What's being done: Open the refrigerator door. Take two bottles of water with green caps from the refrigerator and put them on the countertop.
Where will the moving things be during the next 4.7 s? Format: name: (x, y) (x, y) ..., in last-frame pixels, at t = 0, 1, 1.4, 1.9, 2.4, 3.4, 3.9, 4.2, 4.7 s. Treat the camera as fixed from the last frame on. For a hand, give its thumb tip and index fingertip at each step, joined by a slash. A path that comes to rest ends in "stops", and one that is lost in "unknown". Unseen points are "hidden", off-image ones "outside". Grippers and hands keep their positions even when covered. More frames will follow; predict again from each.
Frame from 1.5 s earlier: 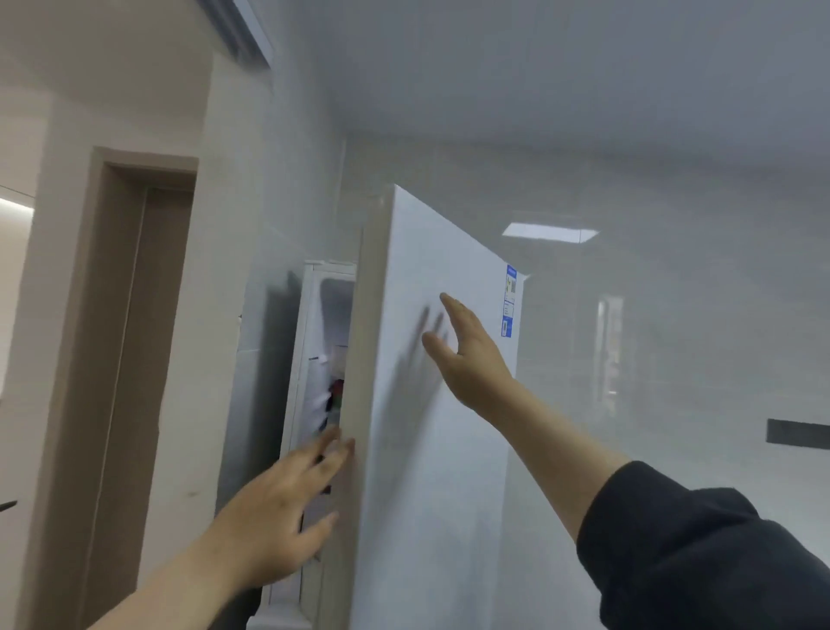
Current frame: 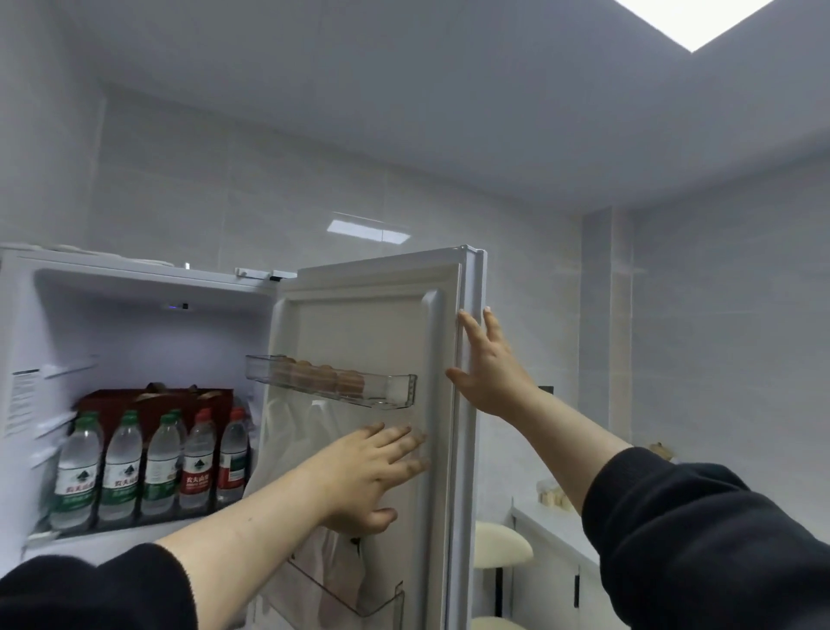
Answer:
white refrigerator door: (370, 455) (388, 440) stops
green-capped water bottle: (78, 474) (78, 474) (78, 474) (78, 474) (76, 473) (138, 403) (547, 511) outside outside
green-capped water bottle: (122, 470) (122, 470) (122, 470) (122, 470) (116, 468) (219, 418) (723, 601) outside outside
left hand: (399, 503)/(435, 448) outside (11, 369)/(3, 318) (96, 421)/(89, 406) (98, 454)/(84, 437) (139, 380)/(180, 350) (570, 465)/(586, 403) outside outside
right hand: (447, 366)/(462, 307) (163, 371)/(199, 314) (116, 380)/(156, 341) (116, 435)/(150, 408) (104, 458)/(129, 437) (215, 386)/(237, 365) (693, 510)/(735, 443) outside outside

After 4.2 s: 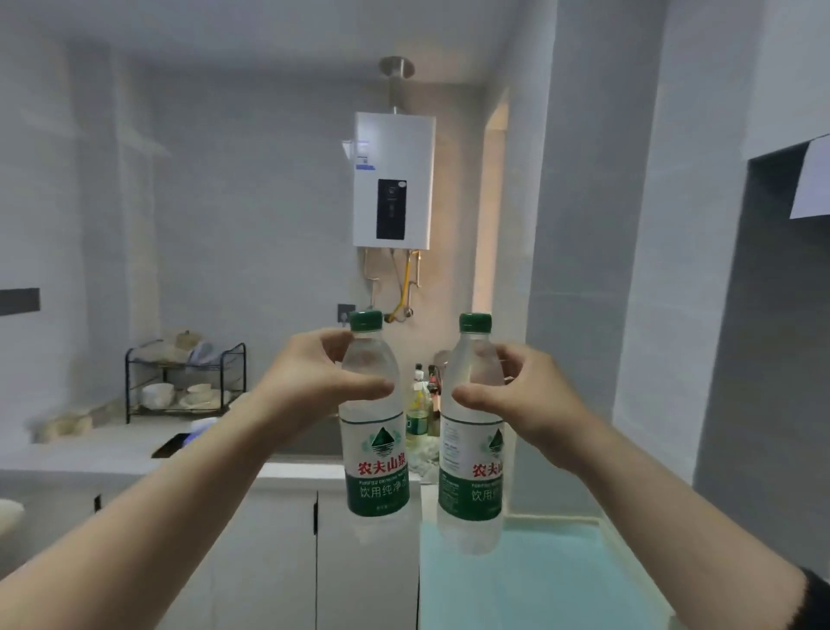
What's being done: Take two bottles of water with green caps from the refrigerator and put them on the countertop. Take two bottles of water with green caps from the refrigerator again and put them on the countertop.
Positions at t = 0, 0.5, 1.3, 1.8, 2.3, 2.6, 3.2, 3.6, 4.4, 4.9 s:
green-capped water bottle: (373, 433) (455, 405) (467, 485) (471, 491) (471, 491) hidden hidden hidden hidden hidden
green-capped water bottle: (472, 435) (505, 414) (499, 497) stops
left hand: (396, 390)/(389, 352) (469, 394)/(466, 374) (477, 487)/(474, 465) (468, 463)/(454, 434) (383, 343)/(371, 309) (334, 260)/(307, 204) unknown
right hand: (453, 395)/(465, 355) (495, 397)/(508, 377) (488, 494)/(499, 479) (497, 464)/(512, 451) (433, 347)/(440, 322) (376, 285)/(380, 246) unknown

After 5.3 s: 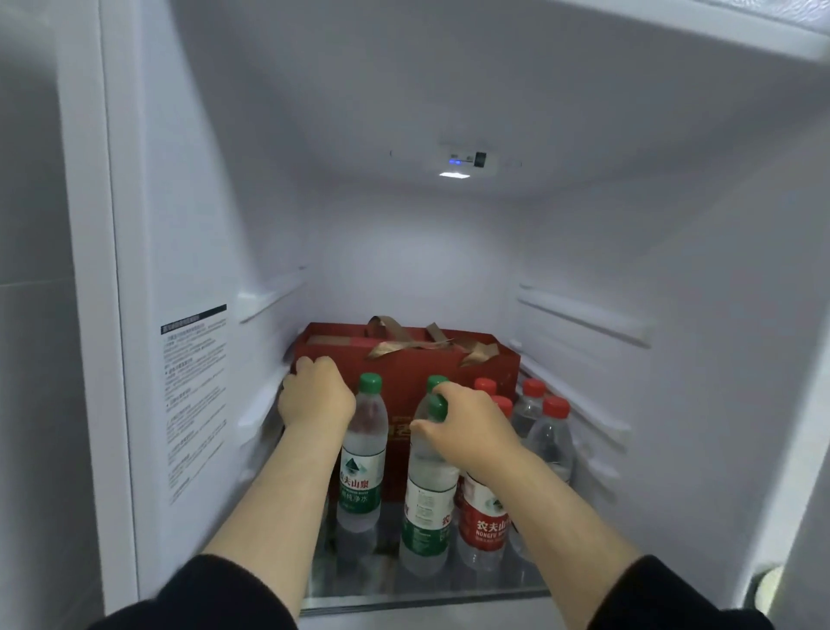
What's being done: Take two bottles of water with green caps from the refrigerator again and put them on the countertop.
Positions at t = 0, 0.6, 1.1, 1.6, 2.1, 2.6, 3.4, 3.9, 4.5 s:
green-capped water bottle: (318, 479) (325, 466) (317, 433) hidden hidden hidden hidden hidden hidden
green-capped water bottle: (429, 487) (423, 497) (434, 465) (622, 593) hidden hidden hidden hidden hidden
left hand: (331, 390)/(323, 372) (361, 432)/(339, 399) (359, 409)/(330, 358) (511, 514)/(470, 357) unknown
right hand: (409, 418)/(430, 400) (400, 467)/(424, 422) (414, 454)/(441, 376) outside unknown

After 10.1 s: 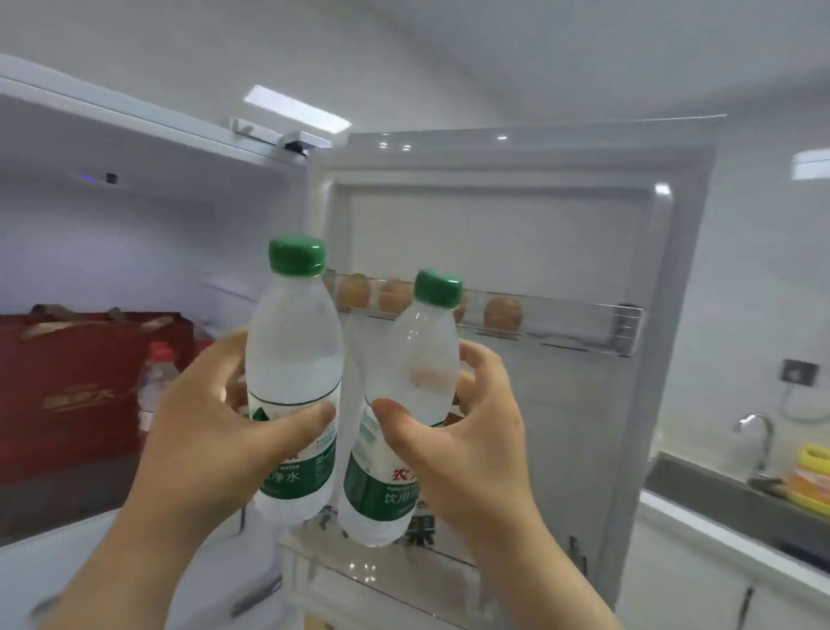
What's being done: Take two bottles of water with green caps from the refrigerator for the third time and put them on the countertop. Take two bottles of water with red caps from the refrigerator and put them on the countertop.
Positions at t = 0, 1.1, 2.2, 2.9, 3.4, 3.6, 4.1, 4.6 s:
green-capped water bottle: (294, 383) hidden outside outside hidden hidden hidden hidden
green-capped water bottle: (403, 409) hidden outside outside stops

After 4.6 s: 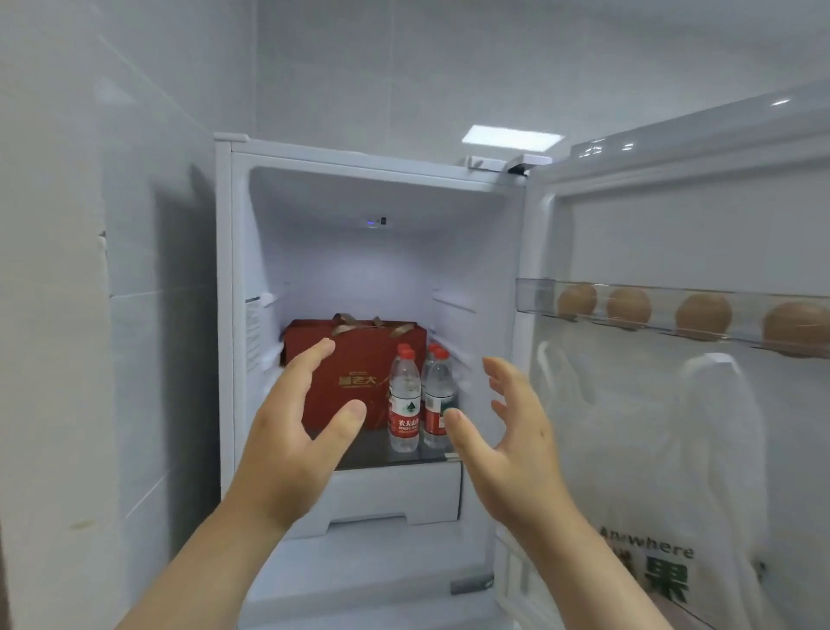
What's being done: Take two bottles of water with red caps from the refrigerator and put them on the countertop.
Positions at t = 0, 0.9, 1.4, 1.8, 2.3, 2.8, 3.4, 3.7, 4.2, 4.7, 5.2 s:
red-capped water bottle: (405, 401) (405, 401) (409, 406) (387, 395) (421, 362) (824, 436) hidden hidden hidden hidden hidden
red-capped water bottle: (438, 400) (438, 400) (441, 403) (440, 403) (486, 362) outside hidden hidden hidden hidden hidden
left hand: (362, 403)/(343, 342) (415, 384)/(390, 349) (413, 402)/(402, 378) (393, 389)/(378, 368) (413, 372)/(402, 327) (796, 505)/(794, 346) unknown
right hand: (444, 411)/(477, 354) (429, 356)/(457, 341) (416, 367)/(424, 361) (413, 375)/(426, 352) (432, 334)/(451, 294) outside unknown

